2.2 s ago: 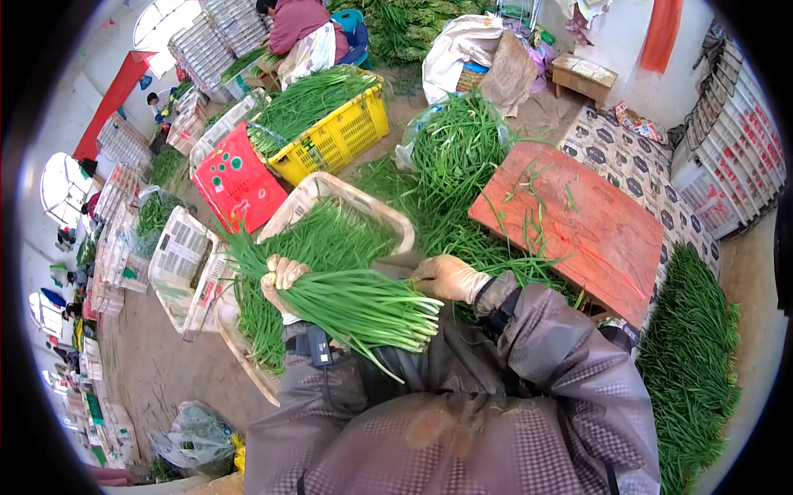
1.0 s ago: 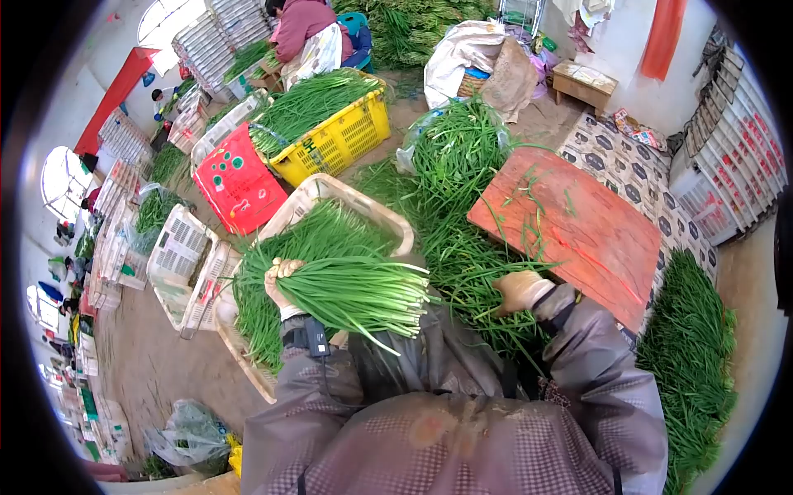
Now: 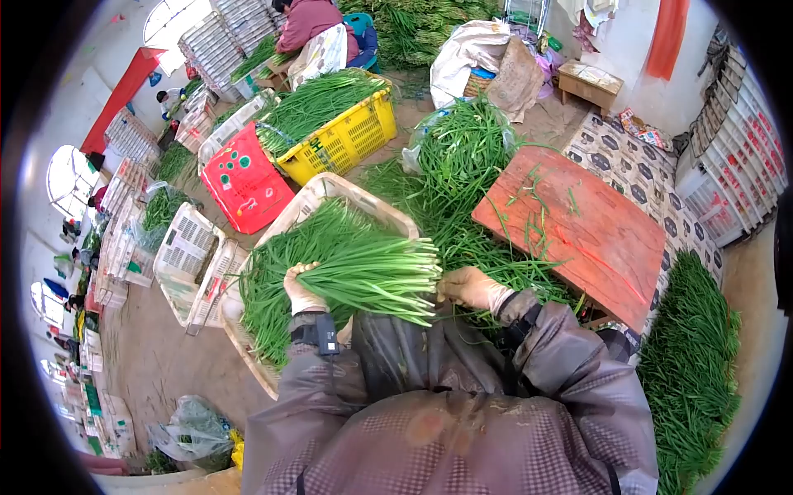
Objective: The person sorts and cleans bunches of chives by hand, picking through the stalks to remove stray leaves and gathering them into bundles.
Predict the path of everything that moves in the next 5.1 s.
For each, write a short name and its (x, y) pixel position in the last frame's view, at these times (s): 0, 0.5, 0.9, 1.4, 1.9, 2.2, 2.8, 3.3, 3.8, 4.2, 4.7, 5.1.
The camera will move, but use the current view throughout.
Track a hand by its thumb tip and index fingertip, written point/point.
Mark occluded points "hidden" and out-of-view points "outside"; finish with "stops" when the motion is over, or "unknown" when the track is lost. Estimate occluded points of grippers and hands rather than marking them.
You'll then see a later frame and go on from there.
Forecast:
bunch of green chives: (347, 273) (351, 268) (355, 263) (356, 263) (355, 263) (354, 264) (343, 245) (527, 182) (547, 190) (571, 196) (611, 202) (614, 219)
left hand: (296, 267)/(298, 269) (301, 266)/(303, 268) (305, 267)/(304, 269) (307, 267)/(306, 267) (306, 266)/(305, 266) (306, 267)/(305, 268) (313, 218)/(315, 222) (413, 136)/(404, 118) (486, 261)/(474, 221) (489, 237)/(494, 242) (489, 274)/(497, 283) (506, 253)/(505, 229)
right hand: (440, 290)/(441, 300) (444, 312)/(439, 284) (418, 288)/(419, 266) (441, 266)/(427, 265) (428, 275)/(431, 281) (445, 276)/(449, 273) (388, 292)/(384, 214) (513, 187)/(498, 166) (537, 185)/(521, 165) (565, 185)/(556, 177) (618, 184)/(611, 179) (627, 203)/(618, 192)

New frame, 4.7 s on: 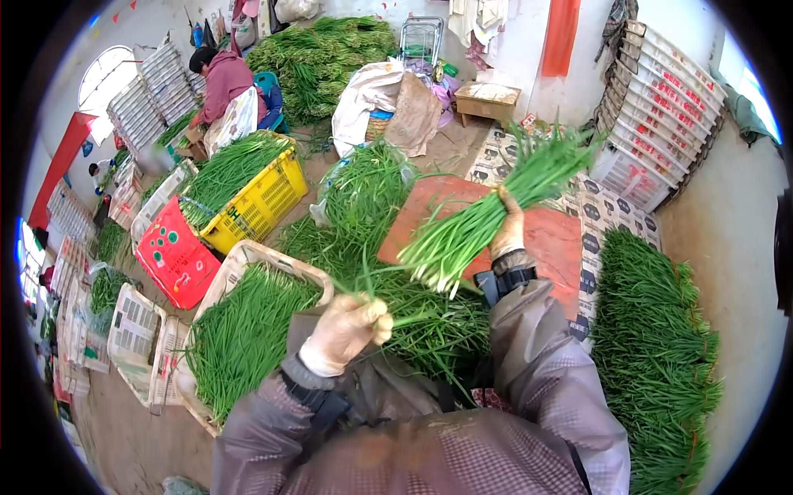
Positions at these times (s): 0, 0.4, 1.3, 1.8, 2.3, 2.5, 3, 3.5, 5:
bunch of green chives: (498, 208) (504, 223) (498, 228) (540, 232) (524, 228) (525, 229) (525, 225) (535, 227) (513, 220)
left hand: (370, 304)/(380, 310) (398, 282)/(396, 260) (409, 273)/(416, 265) (347, 319)/(353, 309) (463, 280)/(467, 266) (462, 283)/(462, 274) (461, 269)/(459, 262) (402, 302)/(401, 299) (447, 289)/(458, 312)
right hand: (502, 190)/(495, 186) (513, 205)/(503, 197) (504, 208)/(493, 199) (555, 212)/(548, 203) (535, 210)/(527, 200) (537, 210)/(529, 200) (537, 210)/(529, 198) (551, 210)/(547, 205) (518, 207)/(515, 198)

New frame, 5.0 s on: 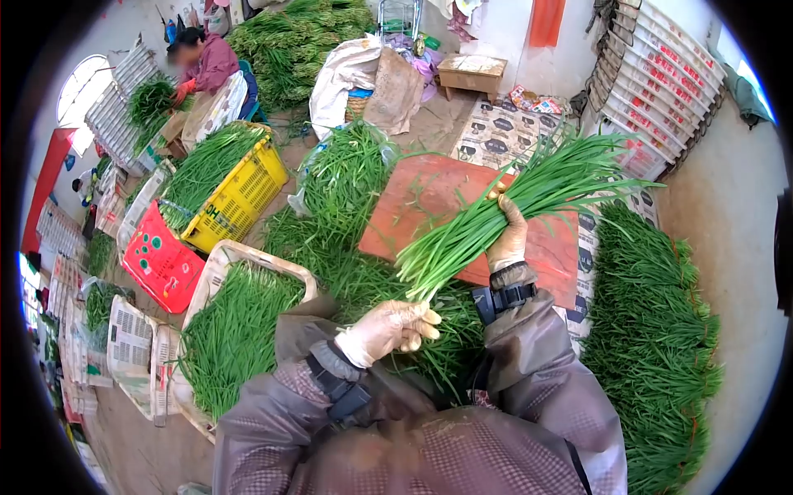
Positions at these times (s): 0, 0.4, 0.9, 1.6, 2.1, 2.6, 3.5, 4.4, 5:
bunch of green chives: (498, 213) (508, 216) (498, 212) (489, 225) (478, 239) (506, 231) (474, 233) (480, 232) (433, 228)
left hand: (421, 300)/(436, 322) (407, 364)/(408, 380) (442, 313)/(445, 282) (437, 420)/(447, 414) (385, 287)/(392, 275) (328, 310)/(333, 293) (348, 312)/(357, 291) (341, 339)/(341, 341) (353, 298)/(395, 249)
right hand: (503, 199)/(500, 187) (524, 197)/(517, 191) (513, 197)/(506, 189) (506, 202)/(493, 188) (495, 210)/(473, 194) (534, 197)/(516, 184) (493, 202)/(479, 185) (503, 195)/(489, 179) (436, 187)/(421, 176)

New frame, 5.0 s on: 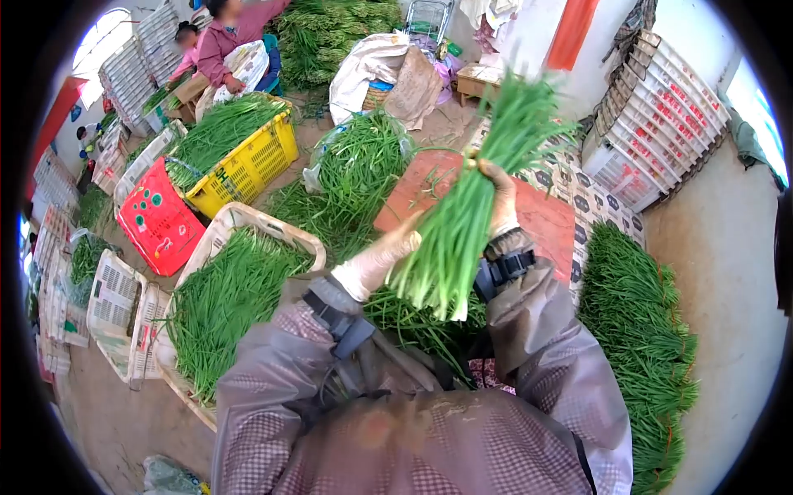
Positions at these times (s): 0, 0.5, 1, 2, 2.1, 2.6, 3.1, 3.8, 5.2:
bunch of green chives: (473, 198) (419, 199) (411, 203) (370, 203) (365, 201) (355, 198) (363, 196) (373, 196) (373, 208)
left hand: (418, 236)/(440, 211) (414, 282)/(420, 265) (403, 282)/(420, 280) (389, 273)/(396, 262) (387, 268)/(393, 262) (375, 278)/(379, 270) (376, 291)/(379, 277) (384, 287)/(384, 273) (392, 278)/(394, 271)
right hand: (483, 164)/(469, 154) (413, 179)/(407, 181) (406, 183)/(398, 190) (423, 199)/(413, 221) (416, 222)/(414, 236) (409, 190)/(405, 189) (435, 142)/(427, 145) (457, 118)/(448, 117) (389, 102)/(392, 97)

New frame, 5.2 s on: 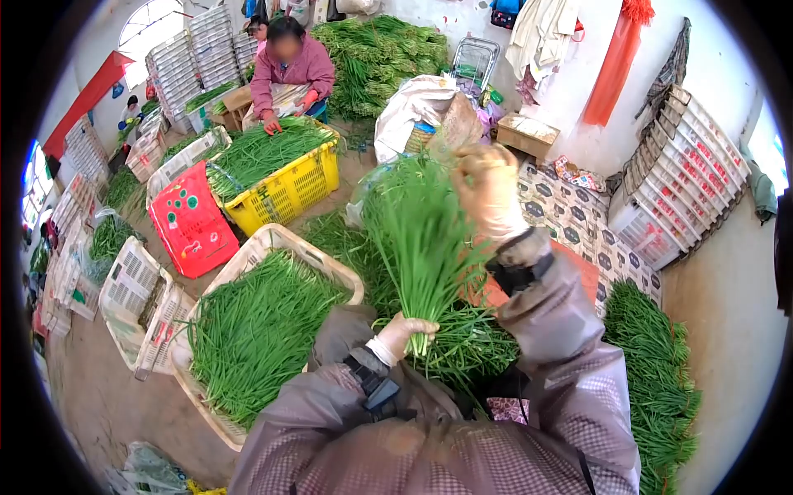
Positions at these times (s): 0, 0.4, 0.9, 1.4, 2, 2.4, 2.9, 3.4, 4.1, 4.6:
bunch of green chives: (424, 260) (401, 241) (471, 231) (498, 229) (584, 199) (573, 235) (555, 265) (538, 277) stops
left hand: (434, 327)/(436, 320) (416, 299)/(422, 297) (423, 270)/(418, 248) (431, 287)/(436, 252) (571, 260)/(563, 202) (557, 267)/(558, 236) (564, 275)/(559, 264) (543, 279)/(530, 271) (419, 328)/(416, 314) (476, 239)/(462, 256)
right hand: (459, 170)/(462, 166) (477, 322)/(472, 305) (418, 268)/(417, 252) (481, 236)/(472, 225) (560, 225)/(564, 203) (553, 248)/(562, 229) (559, 249)/(556, 249) (547, 266)/(547, 277) (534, 267)/(530, 263) (479, 280)/(471, 275)

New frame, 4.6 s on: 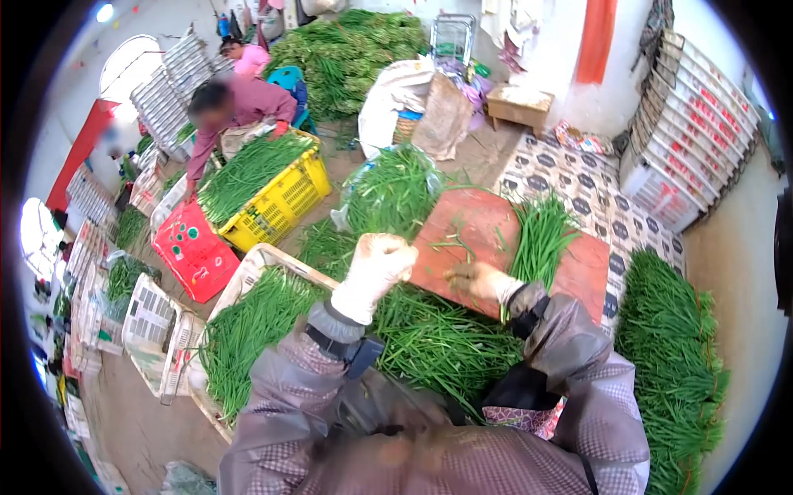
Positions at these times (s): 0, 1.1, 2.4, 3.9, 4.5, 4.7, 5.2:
left hand: (416, 251)/(402, 273) (409, 445)/(392, 450) (373, 471)/(368, 449) (244, 407)/(233, 392) (260, 426)/(230, 405) (258, 422)/(230, 403) (243, 413)/(226, 400)
right hand: (453, 284)/(446, 277) (443, 315)/(443, 316) (437, 323)/(442, 328) (365, 325)/(362, 304) (230, 404)/(218, 389) (241, 414)/(232, 401) (243, 409)/(249, 409)

